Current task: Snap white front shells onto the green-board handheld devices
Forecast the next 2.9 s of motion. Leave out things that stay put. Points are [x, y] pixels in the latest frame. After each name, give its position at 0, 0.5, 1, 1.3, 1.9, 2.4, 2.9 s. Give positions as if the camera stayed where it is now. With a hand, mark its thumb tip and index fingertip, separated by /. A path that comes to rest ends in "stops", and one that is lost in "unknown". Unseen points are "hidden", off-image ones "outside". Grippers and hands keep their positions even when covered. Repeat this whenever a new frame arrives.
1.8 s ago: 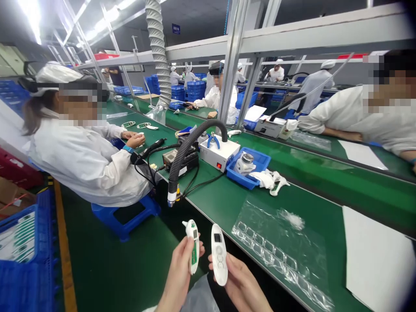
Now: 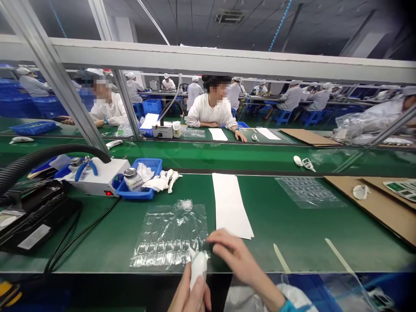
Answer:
white front shell with screen and buttons: hidden [199, 267] [199, 271] [197, 273] [190, 276] [190, 277] [192, 281]
right hand: [214, 244]/[207, 243] [233, 221]/[231, 222] [231, 220]/[228, 221] [230, 219]/[230, 225] [220, 228]/[221, 236] [194, 254]/[196, 266] [194, 255]/[196, 267]

